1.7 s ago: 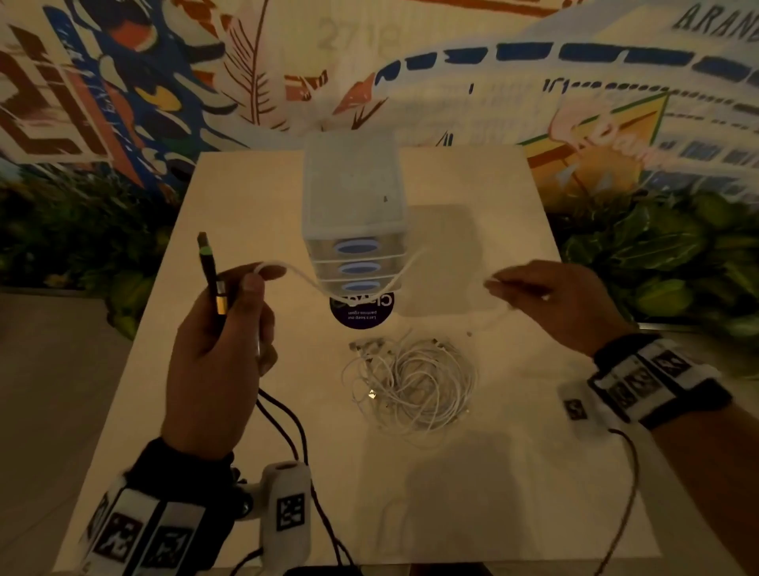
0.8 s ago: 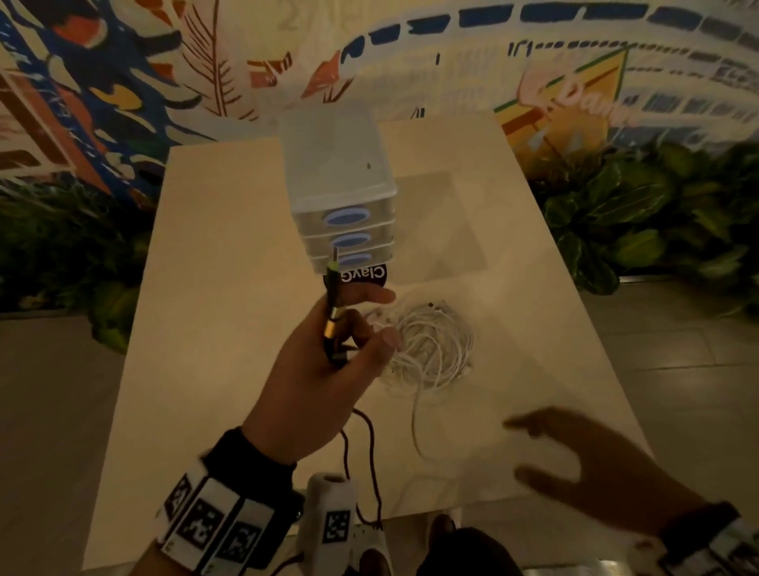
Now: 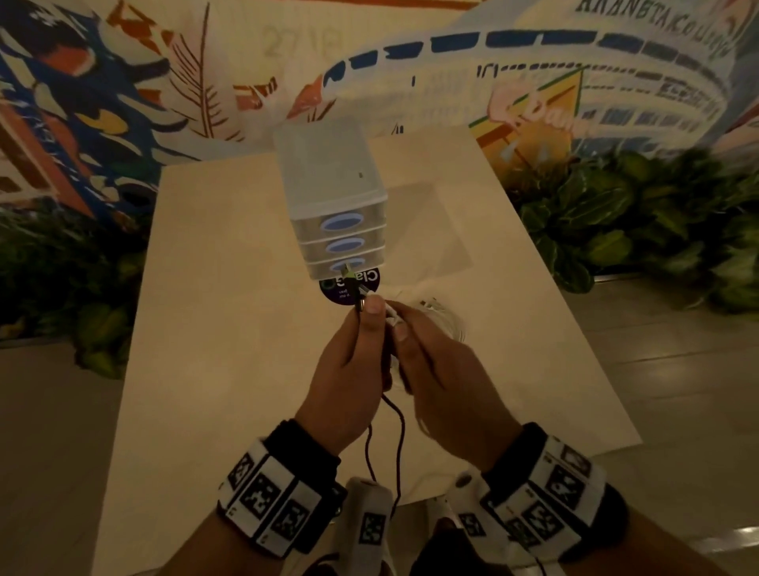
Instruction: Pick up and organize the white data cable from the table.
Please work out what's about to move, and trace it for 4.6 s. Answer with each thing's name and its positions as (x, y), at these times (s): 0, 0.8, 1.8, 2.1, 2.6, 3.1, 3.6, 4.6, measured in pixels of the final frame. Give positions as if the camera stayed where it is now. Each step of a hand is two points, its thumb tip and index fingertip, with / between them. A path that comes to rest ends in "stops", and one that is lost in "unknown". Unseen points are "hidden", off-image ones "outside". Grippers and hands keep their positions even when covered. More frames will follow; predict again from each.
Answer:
black cable: (387, 404) (395, 434) (371, 432) (370, 433) (347, 435) (364, 479) (371, 449) (340, 431)
white USB data cable: (391, 318) (411, 362) (330, 306) (342, 381) (329, 450) (350, 489) (365, 468) (320, 433)
tangled bundle of white cables: (439, 318) (439, 318) (439, 318) (439, 318) (439, 318) (439, 318) (439, 318) (406, 345)
left hand: (378, 300)/(404, 326) (428, 377)/(433, 324) (330, 316)/(353, 365) (377, 388)/(327, 385) (264, 295)/(283, 341) (408, 410)/(398, 399) (390, 364)/(401, 355) (354, 338)/(344, 325)
right hand: (399, 328)/(371, 320) (406, 321)/(377, 308) (346, 425)/(338, 399) (384, 463)/(405, 485) (467, 557)/(471, 533) (384, 354)/(369, 343) (383, 347)/(375, 331) (409, 319)/(401, 318)

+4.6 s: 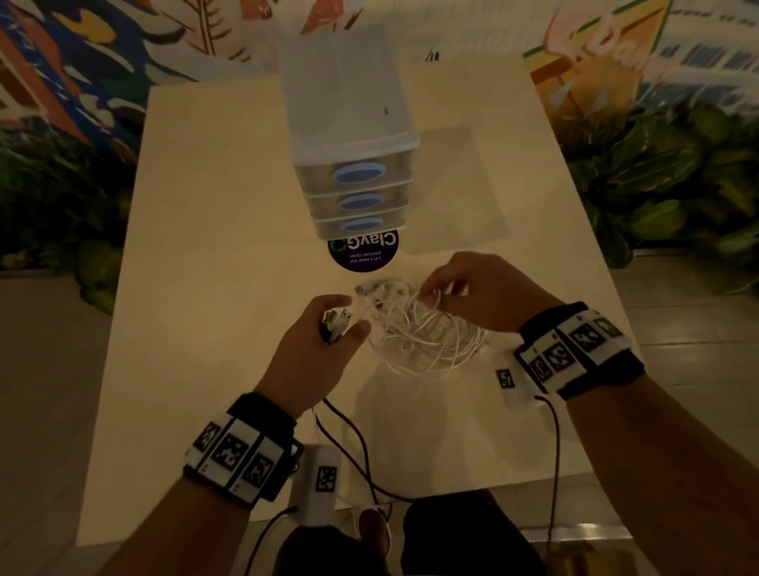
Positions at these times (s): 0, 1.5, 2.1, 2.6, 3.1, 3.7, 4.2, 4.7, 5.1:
black cable: (340, 428) (337, 432) (339, 444) (337, 446) (339, 423) (358, 419) stops
white USB data cable: (318, 428) hidden hidden hidden (310, 404) (321, 439) (330, 467) (325, 469) (333, 487)
left hand: (364, 320)/(353, 302) (348, 329)/(350, 340) (365, 356)/(366, 362) (360, 363)/(360, 367) (346, 302)/(337, 296) (386, 291)/(378, 295) (384, 294)/(379, 297) (397, 301)/(390, 310) (403, 326)/(372, 318)
right hand: (431, 299)/(421, 297) (425, 335)/(422, 327) (399, 246)/(397, 246) (385, 285)/(390, 276) (398, 249)/(393, 247) (411, 245)/(412, 218) (408, 338)/(411, 330) (409, 336)/(416, 334) (408, 313)/(404, 323)

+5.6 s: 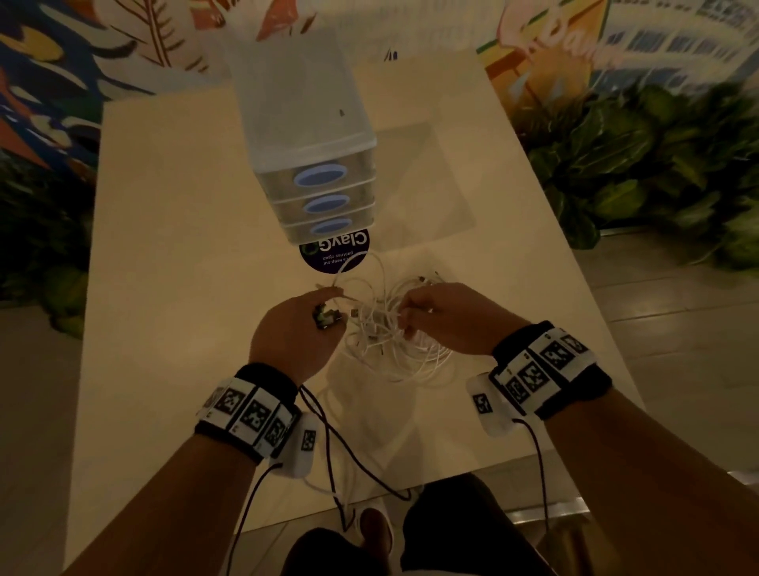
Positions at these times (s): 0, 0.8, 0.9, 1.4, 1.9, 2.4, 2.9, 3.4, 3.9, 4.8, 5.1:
black cable: (326, 425) (328, 419) (332, 417) (322, 426) (320, 422) (324, 421) (340, 420) (330, 397) (329, 396) (306, 433) (333, 428)
white USB data cable: (318, 487) (322, 492) (323, 493) (292, 420) (288, 407) (292, 406) (303, 435) (314, 465) (315, 465) hidden hidden
tangled bundle of white cables: (391, 327) (390, 328) (388, 327) (396, 326) (395, 323) (388, 320) (388, 312) (385, 312) (384, 312) (389, 326) (406, 340)
left hand: (344, 314)/(346, 288) (344, 294)/(339, 295) (338, 287)/(329, 296) (291, 290)/(296, 300) (286, 271)/(294, 290) (291, 274)/(288, 271) (392, 330)/(380, 288) (340, 269)/(336, 281) (334, 265)/(329, 273) (275, 283)/(242, 262) (380, 321)/(377, 309)
right hand: (405, 311)/(399, 329) (396, 317)/(400, 318) (404, 340)/(405, 334) (451, 328)/(447, 316) (436, 340)/(429, 317) (409, 331)/(405, 321) (399, 315)/(410, 307) (404, 300)/(409, 293) (400, 297)/(402, 290) (395, 289)/(388, 301) (383, 287)/(379, 297)

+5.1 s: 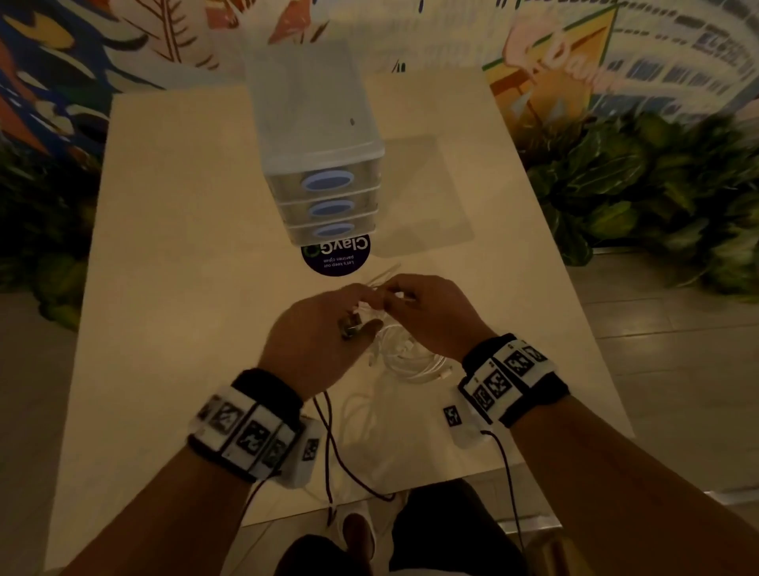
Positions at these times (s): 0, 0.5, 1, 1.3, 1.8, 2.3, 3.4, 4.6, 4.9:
black cable: (328, 428) (317, 427) (328, 427) (318, 419) (310, 419) (312, 410) (336, 417) (333, 443) (331, 445)
tangled bundle of white cables: (403, 344) (399, 333) (398, 330) (381, 321) (376, 329) (376, 321) (377, 320) (366, 314) (363, 319)
left hand: (379, 324)/(377, 313) (353, 299)/(358, 288) (357, 288)/(353, 290) (347, 287)/(346, 284) (348, 305)/(343, 275) (306, 268)/(314, 275) (384, 329)/(377, 290) (359, 317)/(353, 323) (345, 312)/(338, 312)
right hand: (383, 291)/(379, 301) (421, 274)/(411, 286) (423, 255)/(414, 269) (410, 289)/(408, 267) (368, 287)/(366, 319) (413, 283)/(412, 277) (389, 281)/(393, 281) (370, 284)/(376, 279) (365, 301)/(372, 285)

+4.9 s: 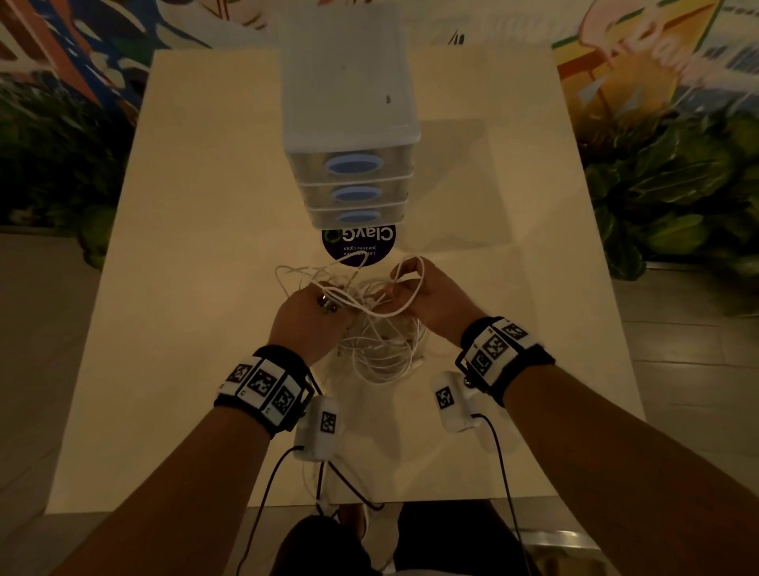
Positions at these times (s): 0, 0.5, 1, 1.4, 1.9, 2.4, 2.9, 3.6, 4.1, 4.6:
black cable: (324, 445) (331, 438) (322, 442) (328, 429) (318, 448) (319, 443) (313, 427) (317, 427) (313, 422) (304, 426)
tangled bundle of white cables: (375, 318) (375, 319) (376, 310) (367, 328) (367, 332) (367, 334) (367, 327) (368, 306) (373, 323) (368, 317)
left hand: (357, 308)/(350, 307) (366, 321)/(350, 298) (370, 309)/(340, 304) (369, 322)/(339, 308) (345, 309)/(341, 324) (339, 312)/(341, 332) (346, 298)/(353, 304) (353, 274)/(361, 275) (368, 312)/(361, 265) (330, 272)/(349, 274)
right hand: (379, 300)/(389, 283) (384, 287)/(392, 260) (360, 384)/(354, 372) (366, 322)/(368, 305) (403, 315)/(399, 305) (407, 273)/(418, 258) (367, 301)/(370, 321) (390, 313)/(370, 295) (374, 277)/(358, 295) (419, 340)/(412, 327)

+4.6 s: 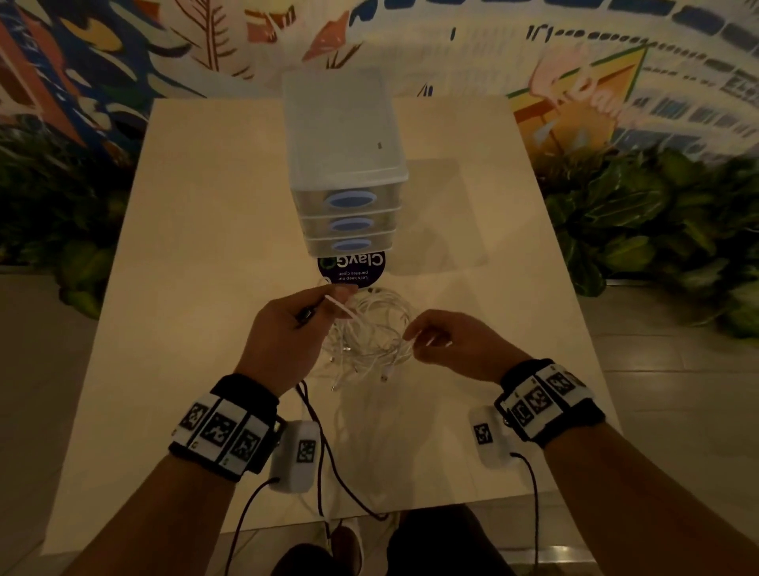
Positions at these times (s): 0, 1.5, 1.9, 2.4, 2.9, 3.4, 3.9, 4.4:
black cable: (320, 433) (311, 437) (314, 429) (311, 433) (305, 444) (312, 434) (328, 452) (332, 460)
tangled bundle of white cables: (370, 333) (367, 342) (368, 336) (367, 334) (358, 337) (346, 336) (374, 330) (378, 327)
left hand: (338, 292)/(354, 294) (346, 355)/(358, 347) (337, 337)/(342, 333) (318, 317)/(322, 313) (299, 299)/(295, 303) (323, 284)/(307, 261) (371, 331)/(368, 324) (363, 313)/(367, 337)
right hand: (415, 353)/(408, 341) (360, 325)/(353, 305) (387, 319)/(391, 329) (405, 267)/(399, 268) (387, 383)/(388, 374) (362, 329)/(357, 329) (380, 303)/(382, 312) (410, 313)/(407, 326)

